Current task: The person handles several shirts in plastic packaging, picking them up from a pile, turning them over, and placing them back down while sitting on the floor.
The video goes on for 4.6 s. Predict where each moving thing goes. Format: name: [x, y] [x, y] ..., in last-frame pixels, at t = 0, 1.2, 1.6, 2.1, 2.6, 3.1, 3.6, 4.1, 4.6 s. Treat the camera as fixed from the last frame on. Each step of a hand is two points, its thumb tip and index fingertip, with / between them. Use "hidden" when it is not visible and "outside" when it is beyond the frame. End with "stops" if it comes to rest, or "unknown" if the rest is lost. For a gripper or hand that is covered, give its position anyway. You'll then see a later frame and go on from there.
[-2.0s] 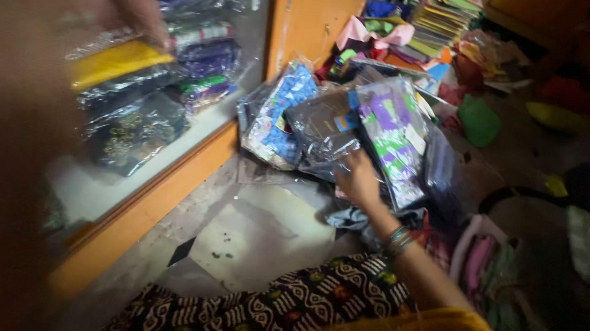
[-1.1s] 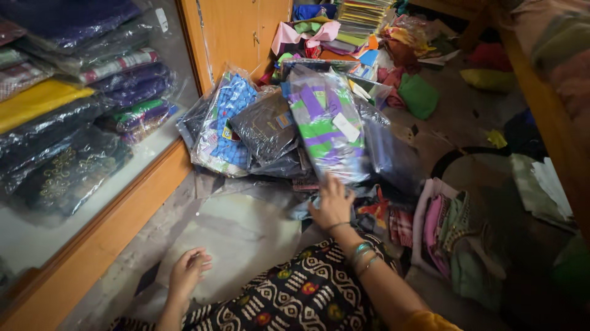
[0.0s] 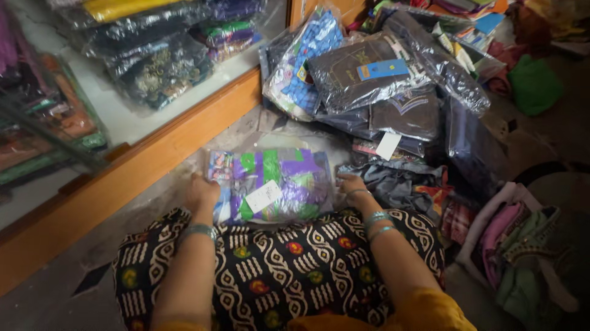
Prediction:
purple and green checked shirt: [279, 186] [299, 176] [345, 142] [299, 90] [267, 192] [271, 191] [275, 188] [264, 187] [258, 177]
blue plaid shirt: [221, 188] [243, 181] [233, 187] [219, 195] [203, 204] stops
clear plastic shirt bag: [269, 182] [212, 178] [229, 186] [252, 201] [183, 201] stops
left hand: [212, 184]/[203, 177] [187, 172]/[168, 163] [272, 219]/[267, 188] [270, 229]/[272, 206] [254, 233]/[254, 231] [243, 197]/[229, 187] [265, 219]/[259, 188] [290, 222]/[260, 187] [234, 179]/[234, 181]
right hand: [339, 183]/[335, 172] [331, 180]/[332, 176] [370, 143]/[370, 139] [382, 82]/[386, 68] [321, 190]/[328, 176] [318, 203]/[312, 192] [309, 205]/[317, 189] [315, 172]/[309, 174] [304, 178]/[291, 178]

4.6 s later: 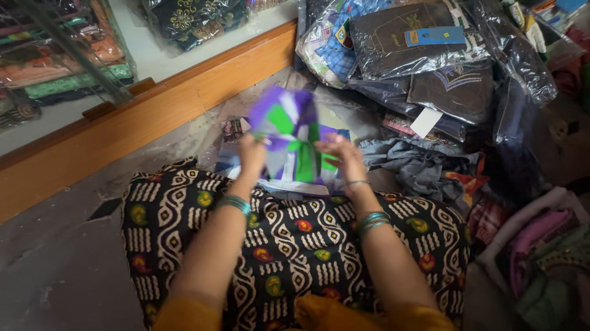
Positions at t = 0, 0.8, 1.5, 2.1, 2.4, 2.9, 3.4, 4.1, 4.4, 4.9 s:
purple and green checked shirt: [290, 136] [244, 135] [266, 136] [298, 151] [301, 152] [304, 137] [289, 139] [226, 245] stops
blue plaid shirt: [230, 156] [230, 156] [230, 156] [230, 156] [230, 156] [230, 156] [230, 156] [230, 156] [288, 150] [293, 148]
left hand: [265, 136]/[264, 139] [150, 100]/[160, 104] [216, 95]/[230, 98] [264, 153]/[248, 136] [271, 154]/[264, 143] [270, 147]/[273, 129] [251, 156]/[254, 130] [219, 119]/[199, 95] [234, 141]/[223, 134] [250, 137]/[244, 121]
right hand: [339, 143]/[324, 143] [329, 157]/[338, 157] [341, 149]/[337, 158] [334, 154]/[333, 156] [332, 160]/[335, 157] [342, 150]/[342, 148] [344, 144]/[327, 143] [287, 188]/[277, 187] [331, 159]/[331, 155] [334, 155]/[333, 155]

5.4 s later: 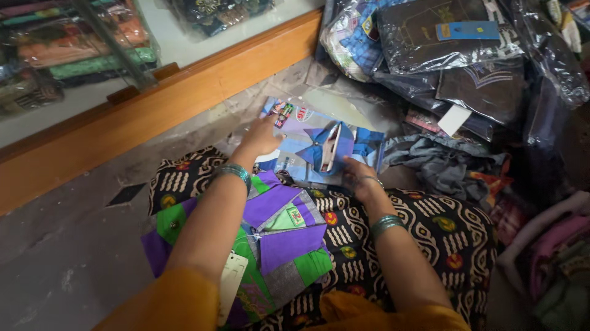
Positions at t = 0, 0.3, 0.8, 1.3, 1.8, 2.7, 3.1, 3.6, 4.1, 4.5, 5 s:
blue plaid shirt: [315, 144] [315, 143] [313, 140] [306, 132] [301, 136] [313, 142] [312, 144] [313, 142] [299, 127] [267, 120] [275, 123]
left hand: [282, 142]/[276, 115] [324, 189]/[326, 141] [321, 141]/[310, 139] [245, 88]/[247, 91] [241, 96]/[244, 100] [275, 120]/[272, 125] [309, 169]/[302, 138] [305, 176]/[312, 150] [238, 102]/[236, 95] [177, 100]/[175, 89] [204, 102]/[202, 100]
right hand: [346, 159]/[347, 164] [345, 154]/[344, 153] [342, 151]/[331, 146] [342, 160]/[336, 156] [335, 156]/[343, 135] [272, 205]/[269, 174] [272, 206]/[270, 178] [272, 208]/[268, 184] [311, 175]/[316, 165] stops

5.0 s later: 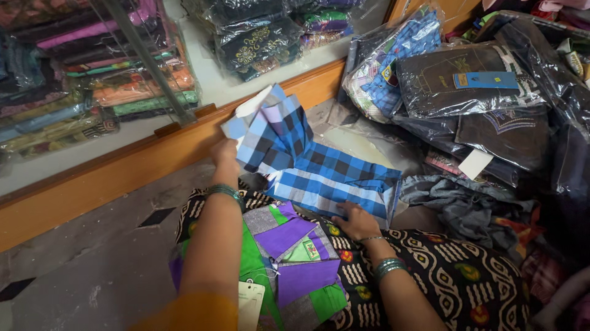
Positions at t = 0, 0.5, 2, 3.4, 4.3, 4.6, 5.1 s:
blue plaid shirt: [300, 161] [305, 164] [337, 181] [333, 179] [341, 180] [340, 180] [330, 174]
left hand: [236, 140]/[234, 138] [241, 142]/[240, 141] [319, 170]/[320, 169] [288, 182]/[271, 156] [323, 172]/[317, 171] [316, 167]/[314, 164] [303, 159]/[302, 155]
right hand: [333, 218]/[340, 204] [333, 218]/[339, 204] [344, 200]/[339, 196] [343, 197]/[349, 196] [379, 204]/[396, 205] [382, 206]/[399, 203] [366, 193]/[375, 186]

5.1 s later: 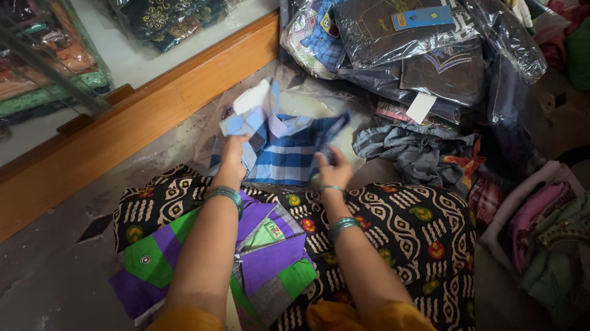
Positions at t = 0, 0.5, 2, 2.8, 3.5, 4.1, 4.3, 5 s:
blue plaid shirt: [279, 145] [264, 142] [257, 133] [263, 134] [263, 143] [256, 145] stops
left hand: [248, 134]/[247, 131] [209, 136]/[209, 134] [218, 132]/[218, 129] [233, 132]/[230, 130] [278, 185]/[292, 167] [301, 179]/[280, 131] [275, 150]/[266, 135] [230, 133]/[230, 128]
right hand: [318, 158]/[326, 149] [313, 161]/[317, 159] [285, 181]/[290, 173] [292, 153]/[308, 128] [322, 133]/[317, 135] [306, 134]/[298, 133] [317, 129]/[291, 129] [282, 151]/[282, 139]

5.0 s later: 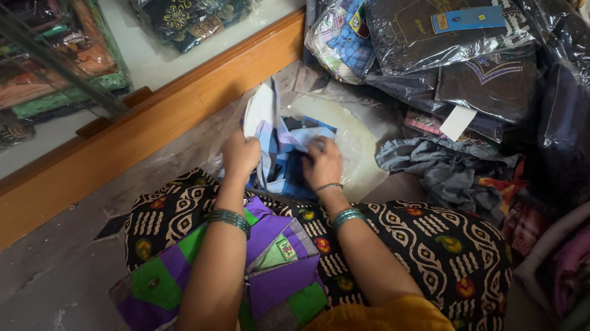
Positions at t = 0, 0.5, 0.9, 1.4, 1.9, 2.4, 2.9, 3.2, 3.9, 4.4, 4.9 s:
blue plaid shirt: [281, 152] [278, 152] [280, 150] [278, 150] [276, 153] [271, 157] [271, 152] [271, 152] [272, 154] [274, 153] [351, 130]
clear plastic shirt bag: [309, 109] [309, 109] [309, 109] [309, 109] [309, 109] [309, 109] [309, 109] [309, 109] [309, 109] [309, 109] [203, 176]
left hand: [252, 139]/[252, 133] [307, 163]/[293, 143] [319, 196]/[314, 162] [298, 166]/[293, 156] [292, 146]/[294, 137] [288, 149]/[291, 143] [290, 158]/[289, 145] [292, 158]/[289, 146] [288, 158]/[288, 149] [285, 149]/[287, 141] [256, 127]/[259, 126]
right hand: [305, 160]/[306, 147] [324, 156]/[318, 158] [343, 145]/[340, 150] [313, 161]/[314, 160] [310, 165]/[312, 159] [306, 167]/[308, 160] [306, 167]/[309, 160] [306, 167]/[309, 162] [306, 168]/[308, 163] [299, 173]/[303, 164] [382, 147]/[389, 135]

